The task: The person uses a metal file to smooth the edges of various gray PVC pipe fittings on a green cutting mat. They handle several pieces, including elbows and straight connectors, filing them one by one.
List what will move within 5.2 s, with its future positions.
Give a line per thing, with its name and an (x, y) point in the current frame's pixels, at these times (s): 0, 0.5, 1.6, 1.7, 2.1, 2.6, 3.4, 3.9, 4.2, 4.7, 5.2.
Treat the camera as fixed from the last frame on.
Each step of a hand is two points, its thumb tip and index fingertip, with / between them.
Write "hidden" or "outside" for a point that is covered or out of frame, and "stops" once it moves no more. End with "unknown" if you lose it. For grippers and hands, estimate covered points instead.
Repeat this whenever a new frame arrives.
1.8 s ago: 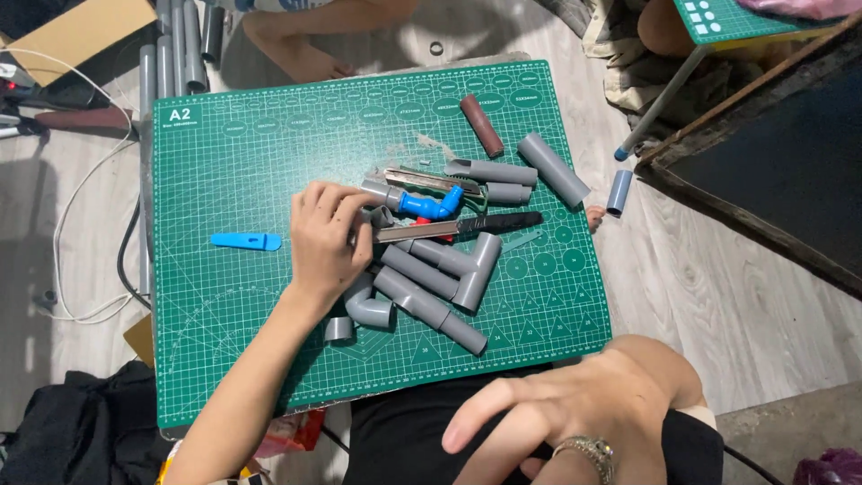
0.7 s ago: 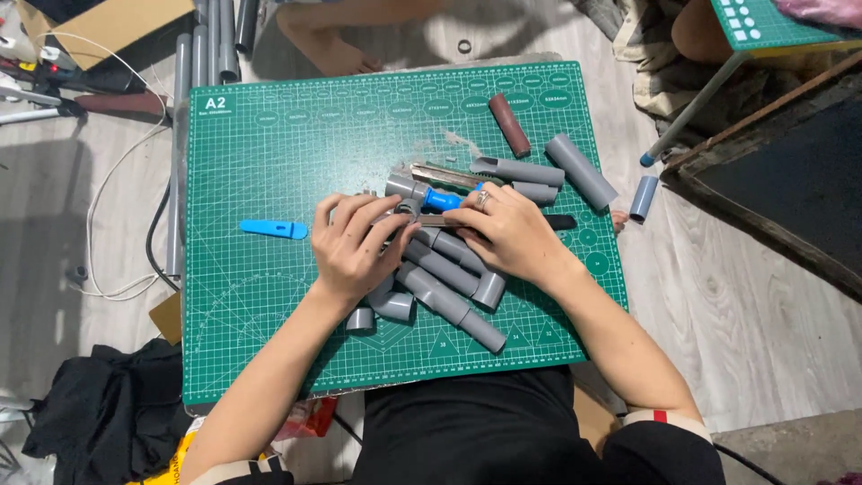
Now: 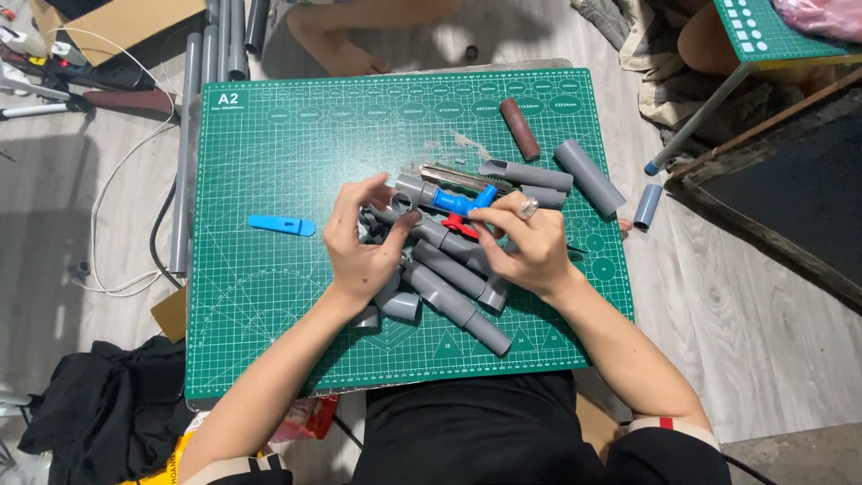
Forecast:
metal file with black handle: (474, 225) (481, 220) (484, 222) (473, 228) (487, 216) (472, 211) (470, 221) (475, 230) (464, 227) (454, 227) (479, 206)
short gray PVC pipe ring: (401, 205) (405, 200) (411, 214) (436, 234) (398, 204) (395, 203) (406, 215) (417, 224) (418, 222) (416, 223) (351, 181)
left hand: (413, 207)/(386, 180) (420, 208)/(410, 183) (432, 229)/(422, 202) (450, 247)/(443, 218) (413, 215)/(404, 186) (414, 214)/(403, 185) (425, 226)/(418, 194) (433, 231)/(424, 201) (435, 234)/(426, 203) (436, 236)/(427, 204) (363, 193)/(358, 163)
right hand: (475, 218)/(470, 215) (477, 213)/(471, 214) (474, 217)/(469, 221) (465, 223)/(460, 227) (483, 209)/(479, 215) (483, 214)/(474, 212) (471, 215)/(461, 214) (470, 225)/(454, 221) (467, 225)/(452, 222) (459, 224)/(443, 226) (497, 201)/(474, 203)

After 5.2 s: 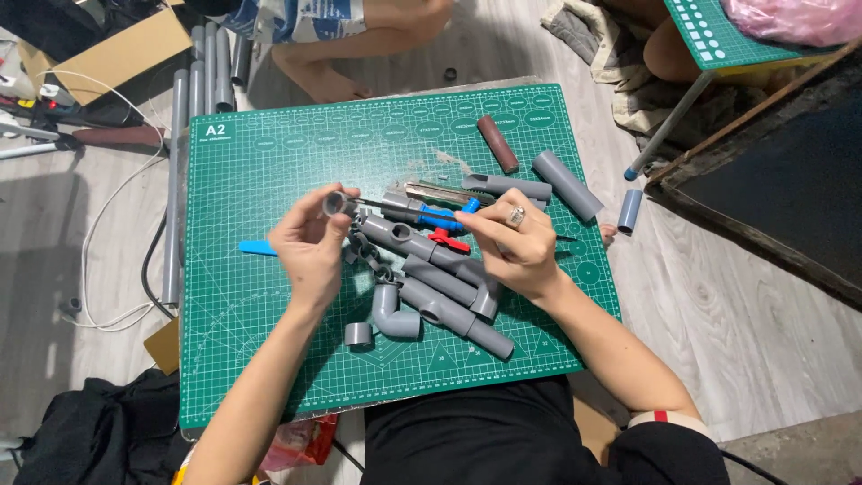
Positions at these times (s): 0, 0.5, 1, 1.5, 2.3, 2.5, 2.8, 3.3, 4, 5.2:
metal file with black handle: (461, 220) (450, 226) (438, 227) (434, 229) (436, 231) (437, 230) (441, 225) (439, 224) (435, 224) (431, 234)
short gray PVC pipe ring: (337, 203) (397, 229) (401, 233) (402, 233) (397, 227) (394, 224) (394, 223) (397, 224) (401, 222) (409, 232)
left hand: (349, 214)/(343, 185) (415, 243)/(402, 216) (421, 243)/(410, 213) (422, 245)/(411, 214) (409, 238)/(400, 207) (405, 235)/(397, 204) (404, 233)/(395, 206) (410, 239)/(398, 206) (403, 229)/(398, 204) (421, 245)/(412, 212)
right hand: (478, 214)/(455, 217) (473, 228)/(447, 227) (469, 229)/(444, 233) (461, 231)/(445, 236) (460, 229)/(449, 232) (460, 228)/(450, 231) (463, 225)/(452, 226) (463, 227)/(452, 226) (458, 229)/(447, 228) (454, 228)/(441, 234)

